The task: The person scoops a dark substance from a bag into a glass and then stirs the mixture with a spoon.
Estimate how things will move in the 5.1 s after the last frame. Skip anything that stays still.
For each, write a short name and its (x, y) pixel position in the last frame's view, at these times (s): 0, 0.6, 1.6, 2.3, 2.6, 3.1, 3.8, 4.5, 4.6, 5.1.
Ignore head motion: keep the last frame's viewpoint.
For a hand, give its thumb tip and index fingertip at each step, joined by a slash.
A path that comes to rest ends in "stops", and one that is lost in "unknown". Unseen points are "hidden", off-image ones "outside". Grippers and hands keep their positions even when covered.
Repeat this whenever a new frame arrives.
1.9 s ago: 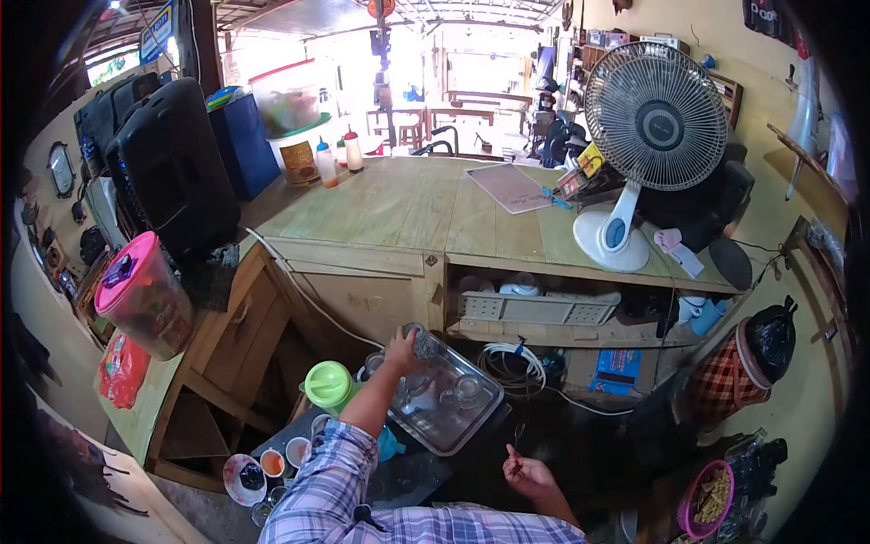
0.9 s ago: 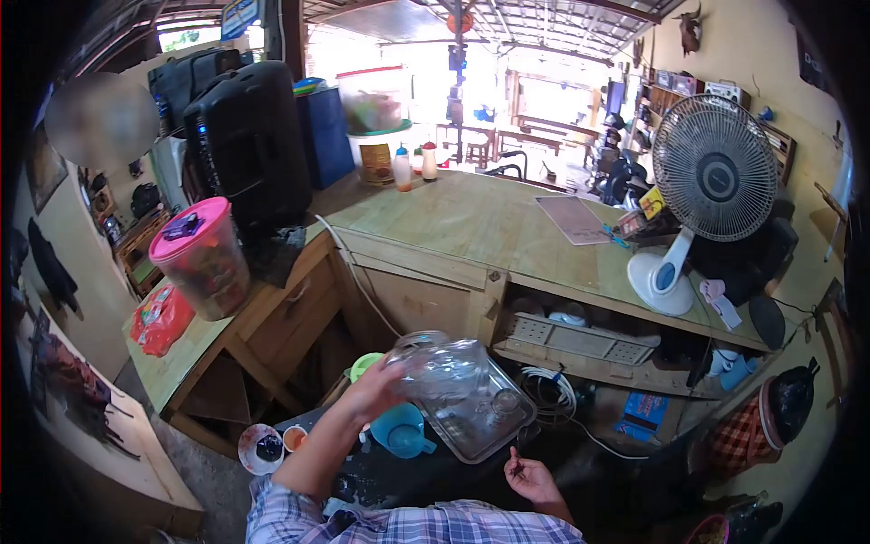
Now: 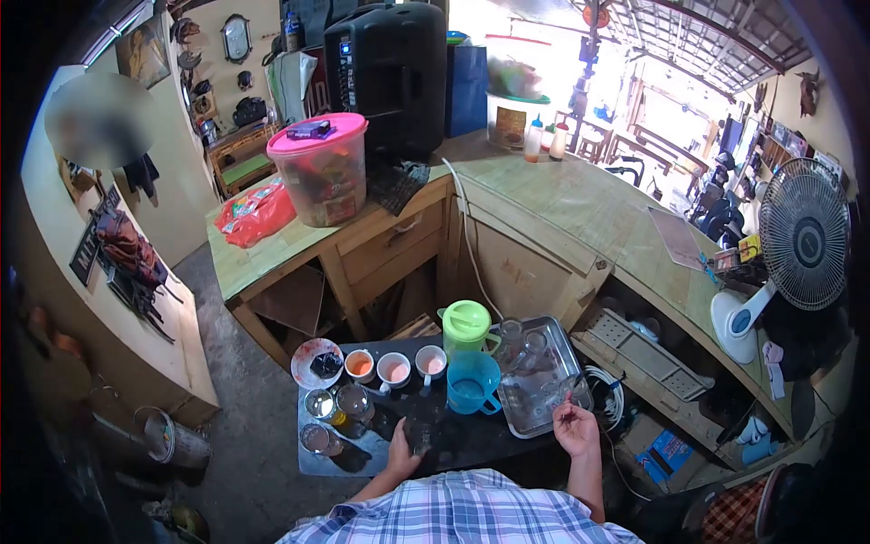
clear glass mug: (419, 431) (411, 414) stops
metal spoon: (568, 400) (567, 387) (570, 382) (449, 400) (459, 401) (453, 406) (454, 407) (452, 410) (451, 409) (446, 403)
small plastic bag of dark substance: (325, 364) (325, 364) (327, 354) (397, 401) (404, 406) (407, 407) (397, 400) (402, 396) (399, 392) (371, 386)
left hand: (429, 446)/(402, 418) (415, 443)/(392, 417) (322, 362)/(317, 355) (409, 405)/(401, 394) (421, 409)/(412, 400) (426, 407)/(420, 401) (413, 395)/(410, 388) (416, 395)/(413, 386) (415, 393)/(412, 383) (391, 383)/(385, 376)
right hand: (571, 404)/(570, 392) (569, 396)/(568, 384) (571, 388)/(570, 375) (468, 415)/(453, 419) (471, 418)/(457, 420) (467, 423)/(453, 426) (466, 424)/(450, 428) stops

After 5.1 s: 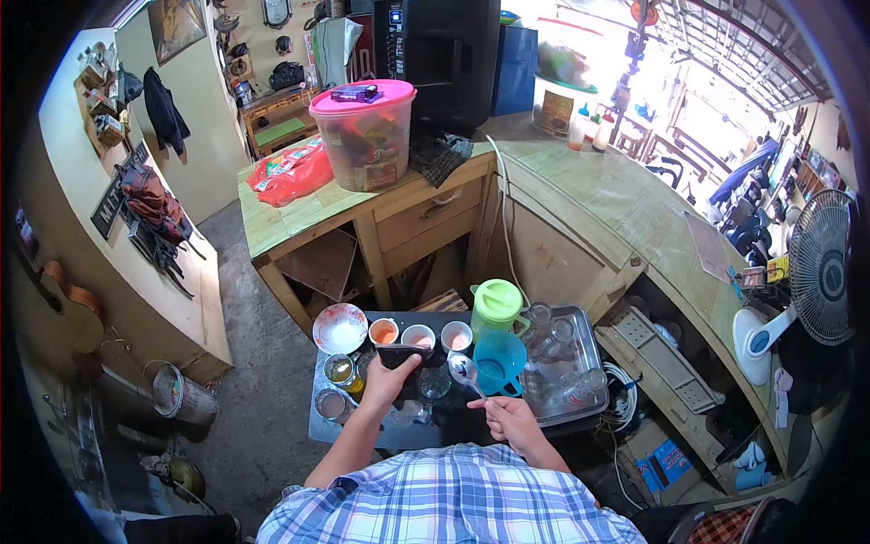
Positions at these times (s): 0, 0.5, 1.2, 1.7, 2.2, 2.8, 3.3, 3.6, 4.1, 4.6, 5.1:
clear glass mug: (434, 385) (434, 385) (435, 391) (437, 393) (456, 382) (499, 387) (496, 389) (503, 393) (535, 401) (545, 419) (540, 413)
metal spoon: (473, 382) (482, 380) (503, 381) (505, 399) (517, 379) (541, 393) (541, 391) (523, 399) (544, 393) (553, 395) (537, 393)
small plastic bag of dark substance: (401, 358) (345, 316) (353, 333) stops
left hand: (419, 356)/(413, 348) (358, 326)/(333, 305) (434, 420)/(409, 402) (442, 412)/(427, 419) (443, 403)/(420, 410) (472, 406)/(457, 410) (465, 409)/(452, 410) (471, 413)/(457, 414) (486, 416)/(455, 414) (487, 433)/(449, 417) (487, 425)/(447, 411)
right hand: (486, 402)/(469, 405) (494, 400)/(477, 403) (518, 398)/(511, 385) (518, 405)/(516, 397) (555, 383)/(544, 380) (582, 375)/(562, 383) (569, 378)/(549, 381) (537, 400)/(537, 400) (561, 388)/(558, 388) (565, 398)/(563, 389) (548, 394)/(544, 391)

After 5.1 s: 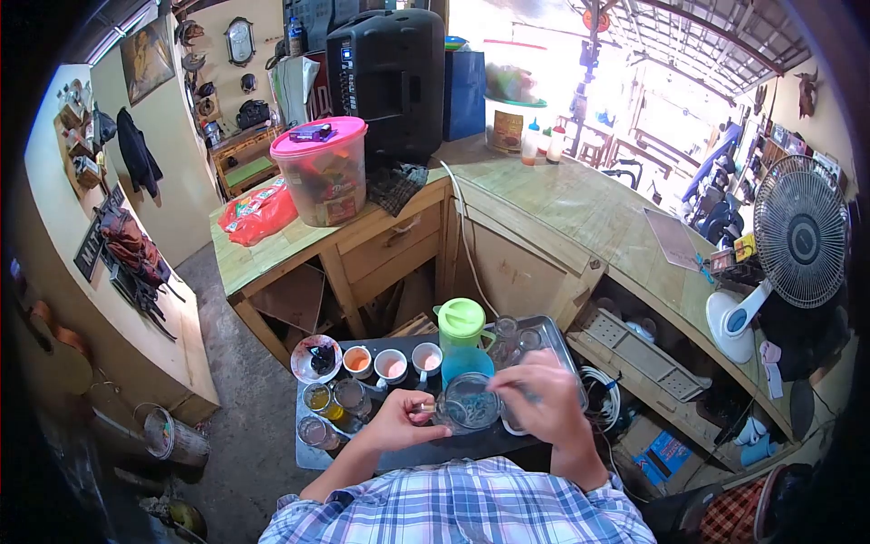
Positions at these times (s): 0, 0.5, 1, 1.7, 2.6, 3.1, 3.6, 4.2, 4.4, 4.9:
clear glass mug: (468, 404) (461, 386) (454, 373) (453, 357) (455, 374) (464, 387) (458, 385) (450, 377) (451, 377) (442, 370)
metal spoon: (485, 394) (478, 389) (488, 388) (493, 389) (490, 362) (475, 382) (480, 386) (476, 398) (467, 396) (490, 395)
left hand: (449, 431)/(410, 420) (449, 414)/(412, 409) (445, 403)/(423, 404) (441, 392)/(431, 393) (440, 406)/(401, 404) (447, 419)/(404, 411) (450, 417)/(420, 416) (440, 410)/(420, 411) (442, 410)/(421, 411) (433, 400)/(411, 403)
right hand: (496, 394)/(490, 391) (491, 390)/(490, 379) (512, 389)/(506, 384) (546, 407)/(518, 407) (508, 378)/(500, 368) (496, 391)/(486, 376) (477, 400)/(483, 382) (477, 419)/(493, 409) (469, 413)/(481, 399) (499, 411)/(501, 390)

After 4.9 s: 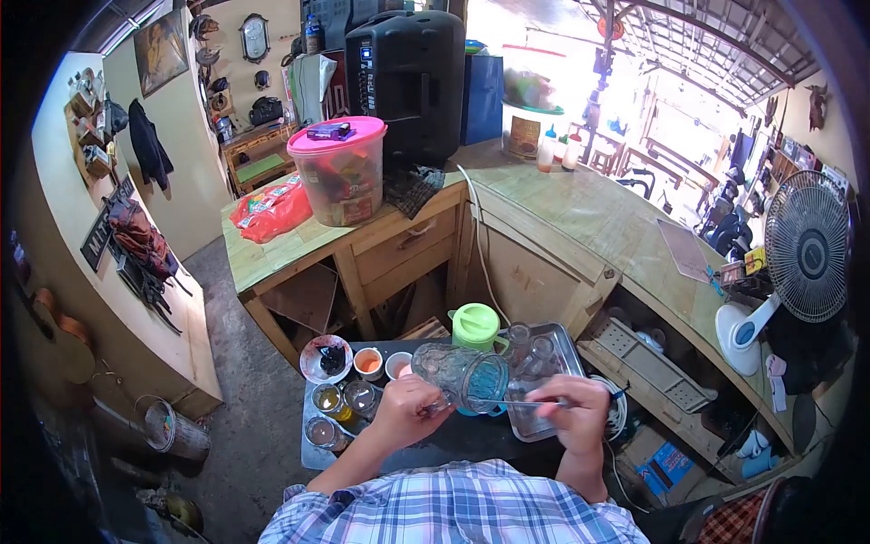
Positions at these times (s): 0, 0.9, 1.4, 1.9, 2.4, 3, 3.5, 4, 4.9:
clear glass mug: (462, 377) (466, 377) (475, 394) (479, 397) (474, 405) (481, 400) (470, 384) (459, 368) (475, 389)
metal spoon: (514, 403) (497, 387) (513, 388) (521, 390) (497, 400) (515, 390) (509, 402) (517, 388) (527, 379)
left hand: (452, 407)/(431, 409) (457, 407)/(435, 409) (458, 420)/(428, 417) (460, 424)/(421, 418) (454, 431)/(413, 410) (458, 427)/(418, 418) (460, 414)/(434, 416) (449, 402)/(437, 402) (464, 415)/(435, 417)
right hand: (522, 419)/(524, 398) (539, 407)/(522, 394) (539, 392)/(536, 395) (543, 401)/(542, 393) (517, 406)/(509, 398) (534, 397)/(531, 394) (509, 409)/(507, 401) (544, 385)/(537, 378) (559, 376)/(564, 358)

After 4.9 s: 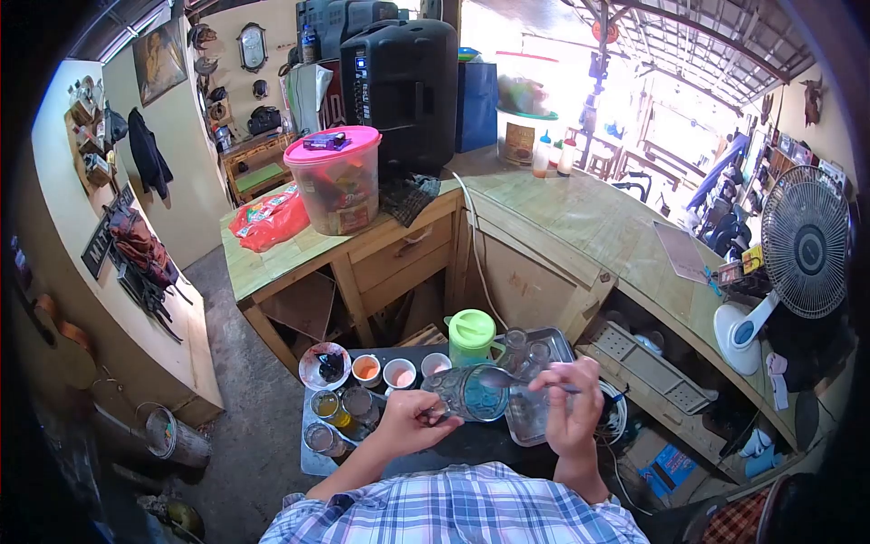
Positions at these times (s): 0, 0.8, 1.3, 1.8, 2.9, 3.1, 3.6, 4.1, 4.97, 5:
clear glass mug: (468, 393) (484, 422) (485, 414) (478, 400) (448, 368) (459, 379) (462, 388) (447, 379) (453, 388) (451, 389)
metal spoon: (517, 382) (517, 393) (504, 402) (515, 407) (511, 374) (498, 383) (481, 399) (509, 414) (508, 391) (512, 392)
left hand: (457, 419)/(428, 421) (463, 452)/(423, 436) (470, 442)/(427, 435) (465, 430)/(423, 428) (446, 403)/(434, 406) (456, 411)/(443, 413) (458, 417)/(437, 424) (444, 410)/(423, 417) (449, 418)/(428, 423) (449, 419)/(427, 423)
right hand: (549, 380)/(553, 361) (526, 412)/(512, 397) (514, 412)/(505, 394) (532, 413)/(530, 395) (571, 362)/(575, 336) (561, 375)/(567, 346) (532, 405)/(511, 393) (582, 425)/(550, 408) (536, 396)/(531, 380) (552, 396)/(546, 377)

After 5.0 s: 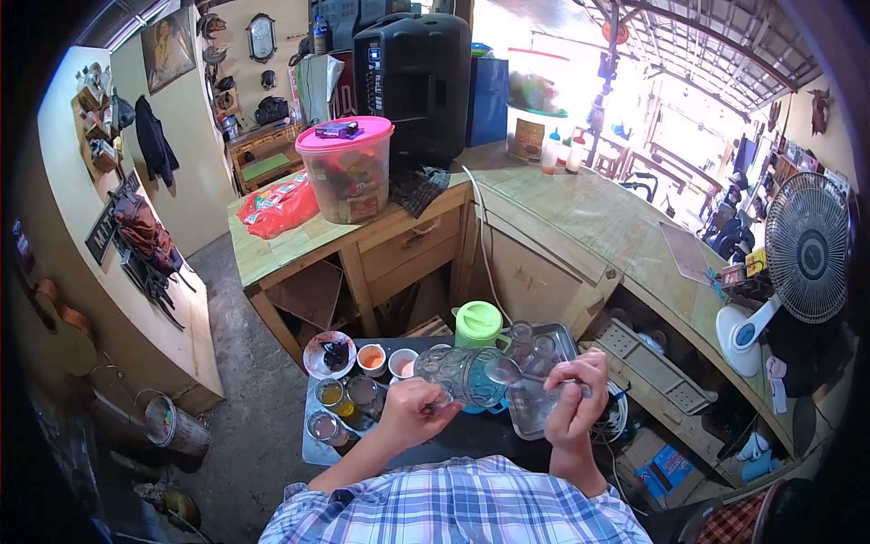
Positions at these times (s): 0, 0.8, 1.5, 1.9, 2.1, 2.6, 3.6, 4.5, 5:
clear glass mug: (462, 375) (477, 401) (482, 401) (485, 388) (487, 389) (485, 394) (466, 356) (456, 360) (464, 365)
metal spoon: (526, 377) (515, 375) (543, 369) (494, 382) (529, 369) (505, 384) (536, 379) (506, 373) (503, 386)
left hand: (459, 406)/(438, 409) (457, 428)/(414, 412) (457, 431)/(416, 411) (464, 420)/(422, 406) (463, 420)/(423, 407) (465, 422)/(425, 413) (463, 395)/(453, 399) (453, 393)/(442, 397) (454, 399)/(445, 398)
right hand: (565, 381)/(560, 362) (524, 388)/(518, 371) (564, 382)/(545, 364) (532, 382)/(525, 368) (568, 374)/(564, 359) (519, 390)/(515, 386) (577, 376)/(547, 375) (558, 361)/(531, 354) (542, 391)/(532, 379)

